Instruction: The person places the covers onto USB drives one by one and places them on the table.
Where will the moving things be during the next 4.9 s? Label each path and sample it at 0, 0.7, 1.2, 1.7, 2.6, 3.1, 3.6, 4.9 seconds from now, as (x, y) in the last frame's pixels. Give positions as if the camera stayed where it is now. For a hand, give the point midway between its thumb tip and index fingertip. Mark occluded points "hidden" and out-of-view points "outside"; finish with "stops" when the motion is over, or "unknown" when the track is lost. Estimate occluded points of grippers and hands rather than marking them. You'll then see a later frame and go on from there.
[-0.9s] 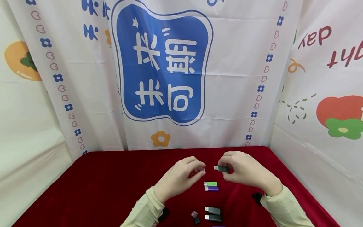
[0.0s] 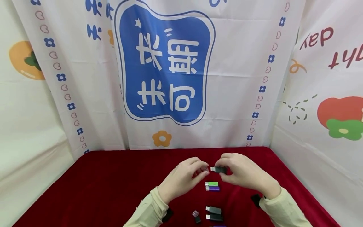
gray USB drive: (219, 170) (216, 172) (216, 171) (215, 171) (214, 170) (213, 172) (212, 174) (211, 193)
clear USB cap: (205, 169) (207, 171) (208, 171) (207, 170) (207, 170) (206, 171) (205, 173) (207, 193)
left hand: (203, 171) (204, 173) (203, 173) (203, 172) (202, 172) (201, 173) (200, 175) (195, 184)
right hand: (212, 172) (210, 175) (208, 175) (209, 174) (207, 174) (205, 176) (205, 177) (209, 192)

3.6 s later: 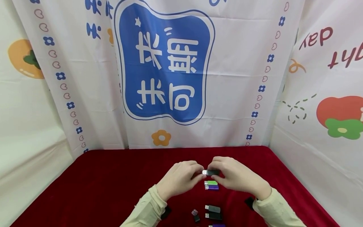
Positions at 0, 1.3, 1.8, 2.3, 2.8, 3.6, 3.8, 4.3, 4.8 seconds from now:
gray USB drive: (211, 173) (211, 192) stops
gray USB drive: (213, 209) (213, 209) (213, 209) (213, 209) (213, 209) (212, 207) (212, 207) (213, 194) (219, 177)
clear USB cap: (205, 172) (207, 192) stops
left hand: (200, 174) (194, 183) (193, 185) (193, 187) (194, 188) (195, 188) (195, 189) (191, 196) (189, 210)
right hand: (205, 176) (209, 191) (210, 201) (208, 205) (209, 206) (212, 207) (212, 205) (212, 197) (215, 181)

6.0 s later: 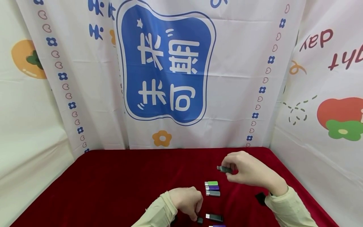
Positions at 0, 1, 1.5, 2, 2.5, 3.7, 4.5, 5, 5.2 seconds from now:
gray USB drive: (225, 170) (225, 169) (223, 170) (217, 175) (216, 176) (214, 172) (212, 172) (213, 176) (213, 178)
left hand: (191, 216) (192, 206) (198, 177) (202, 178) (202, 179) (202, 174) (200, 175) (202, 180) (201, 182)
right hand: (220, 173) (220, 173) (218, 174) (212, 178) (211, 179) (208, 175) (205, 176) (207, 180) (208, 182)

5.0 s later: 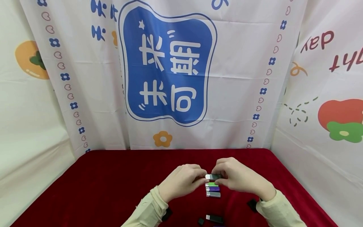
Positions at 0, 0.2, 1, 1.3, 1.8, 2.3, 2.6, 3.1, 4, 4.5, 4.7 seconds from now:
gray USB drive: (214, 177) (213, 179) (213, 194) (212, 197) (212, 199) hidden hidden hidden hidden (215, 200) (215, 200)
black USB drive: (215, 219) (215, 219) (215, 219) (215, 219) (215, 219) (215, 219) (215, 219) (212, 219) (214, 205) (225, 183) (229, 178)
clear USB cap: (208, 177) (208, 179) (208, 194) (208, 197) stops
left hand: (202, 180) (202, 182) (196, 182) (196, 183) (196, 184) (195, 184) (194, 185) (194, 186) (193, 188) (198, 204) (198, 210)
right hand: (208, 181) (208, 183) (210, 196) (208, 199) (210, 198) (211, 211) (211, 216) (210, 217) (213, 205) (222, 185) (226, 181)

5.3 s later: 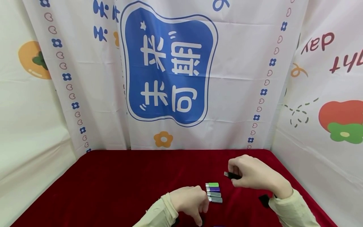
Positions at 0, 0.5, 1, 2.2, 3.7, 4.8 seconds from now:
black USB drive: (232, 175) (232, 176) (232, 176) (231, 176) (225, 177) (221, 175)
black USB cap: (202, 221) (203, 220) (204, 220) (203, 214) (203, 170) (207, 173)
left hand: (197, 219) (197, 221) (197, 222) (198, 217) (201, 171) (205, 175)
right hand: (229, 178) (229, 179) (229, 179) (229, 179) (222, 180) (214, 177)

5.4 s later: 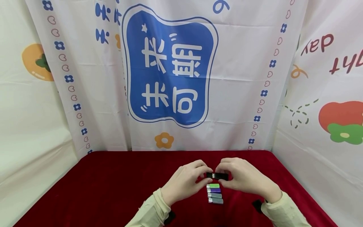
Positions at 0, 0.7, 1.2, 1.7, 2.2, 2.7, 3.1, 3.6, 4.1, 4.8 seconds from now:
black USB drive: (220, 177) (219, 177) (220, 176) (220, 176) (219, 176) (218, 178) (216, 196) (214, 204) (215, 207) hidden
black USB cap: (209, 175) (211, 176) (211, 175) (211, 175) (211, 175) (210, 178) (210, 196) (209, 205) (211, 206) hidden
left hand: (207, 177) (207, 178) (205, 178) (205, 178) (205, 179) (204, 181) (197, 181) (196, 187) (196, 188) (195, 189)
right hand: (212, 179) (211, 180) (211, 179) (212, 178) (210, 178) (209, 181) (210, 197) (210, 205) (212, 212) (213, 223)

